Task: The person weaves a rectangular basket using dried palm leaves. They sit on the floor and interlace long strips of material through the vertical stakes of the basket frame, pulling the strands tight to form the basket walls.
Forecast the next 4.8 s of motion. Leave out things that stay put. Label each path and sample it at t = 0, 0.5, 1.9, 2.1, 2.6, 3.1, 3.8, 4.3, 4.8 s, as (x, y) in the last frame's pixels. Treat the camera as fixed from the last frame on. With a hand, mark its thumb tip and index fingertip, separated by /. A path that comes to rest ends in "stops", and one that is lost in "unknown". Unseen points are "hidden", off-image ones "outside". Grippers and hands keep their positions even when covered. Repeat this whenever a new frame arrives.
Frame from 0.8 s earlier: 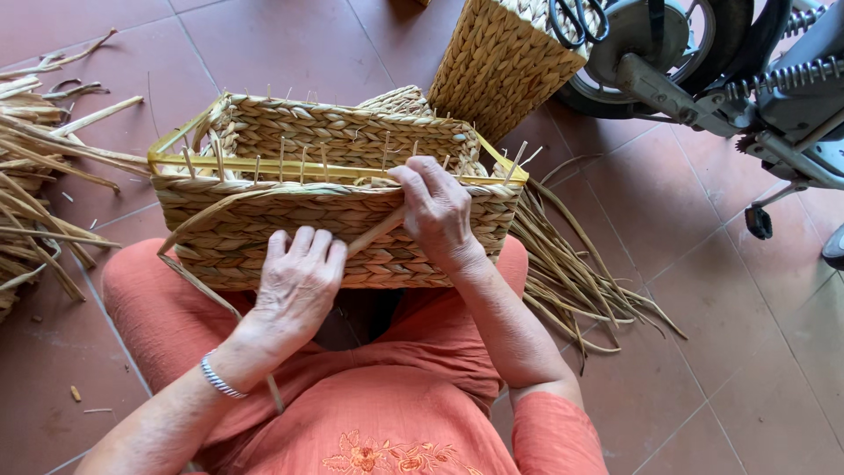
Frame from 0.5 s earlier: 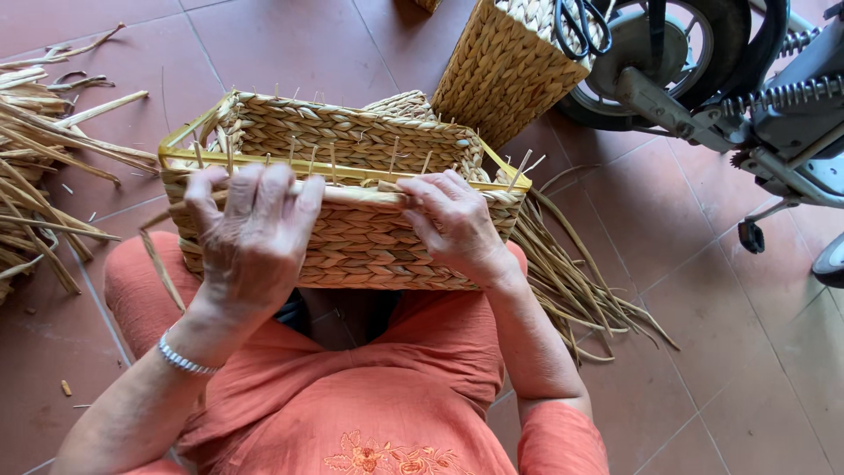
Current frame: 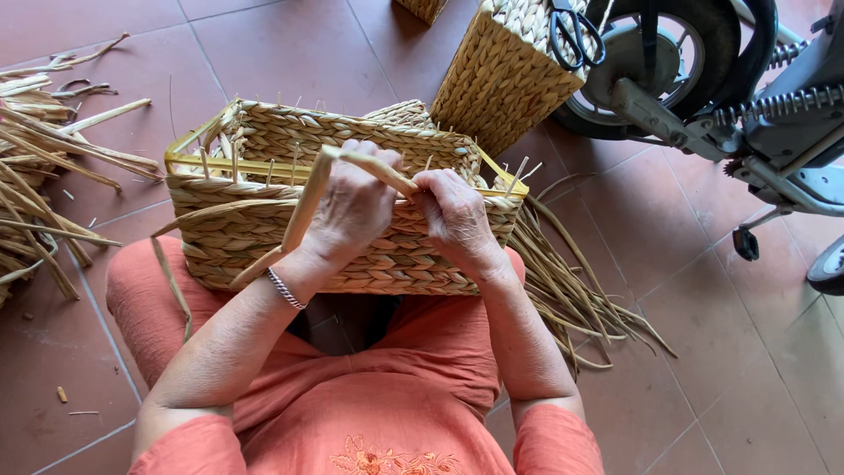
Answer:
rectangular woven basket with yellow frame: (346, 201) (346, 204) (351, 199) (351, 202) (350, 196) (350, 186) (358, 191) (361, 172) (359, 173)
dried palm strip: (311, 195) (251, 221) (290, 240) (234, 208) (379, 316) (368, 315) (369, 321) (385, 257) (333, 161)
left hand: (393, 180)/(391, 167) (363, 225)/(373, 205) (244, 251)/(245, 235) (134, 211)/(135, 198) (346, 215)/(357, 198) (354, 224)/(377, 204) (381, 209)/(392, 211) (356, 167)/(346, 169) (290, 124)/(284, 103)
right hand: (415, 193)/(414, 186) (398, 202)/(390, 196) (396, 210)/(386, 199) (394, 210)/(393, 202) (394, 220)/(402, 213) (395, 230)/(395, 216) (385, 230)/(393, 217) (404, 230)/(408, 219) (377, 211)/(389, 187)

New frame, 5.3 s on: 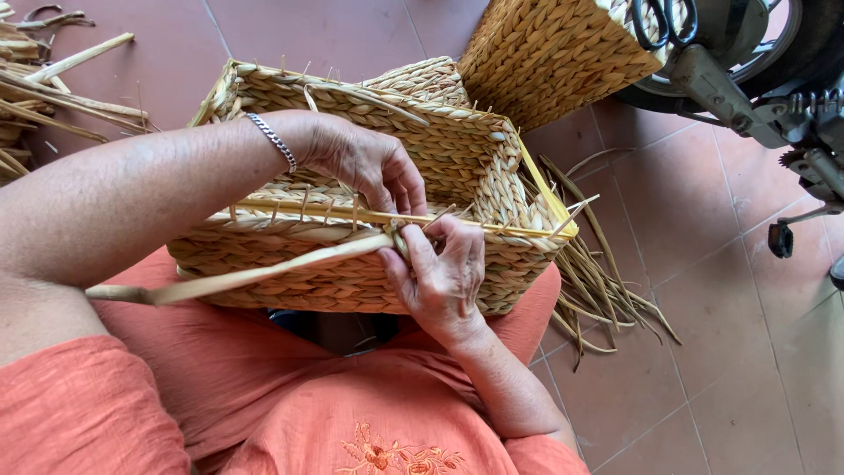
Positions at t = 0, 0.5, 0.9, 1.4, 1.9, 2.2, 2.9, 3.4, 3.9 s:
rectangular woven basket with yellow frame: (372, 205) (368, 210) (369, 224) (362, 221) (367, 222) (379, 226) (373, 228) (383, 240) (374, 232)
dried palm strip: (367, 103) (344, 121) hidden hidden hidden hidden (234, 152) stops
long bent dried palm strip: (251, 276) (251, 276) (251, 276) (251, 276) (251, 276) (251, 276) (301, 287) (294, 294) hidden
left hand: (393, 226)/(419, 227) (383, 199)/(374, 203) (359, 211)/(374, 212) (351, 218)/(347, 216) (329, 227)/(327, 221) (330, 242)/(319, 216) (326, 202)/(312, 214) (352, 218)/(342, 212) (401, 258)/(404, 252)
right hand: (386, 248)/(405, 223) (411, 264)/(449, 213) (421, 251)/(430, 244) (404, 251)/(407, 244) (535, 342)/(545, 336) outside outside (432, 300)/(437, 278) (415, 224)/(408, 203)

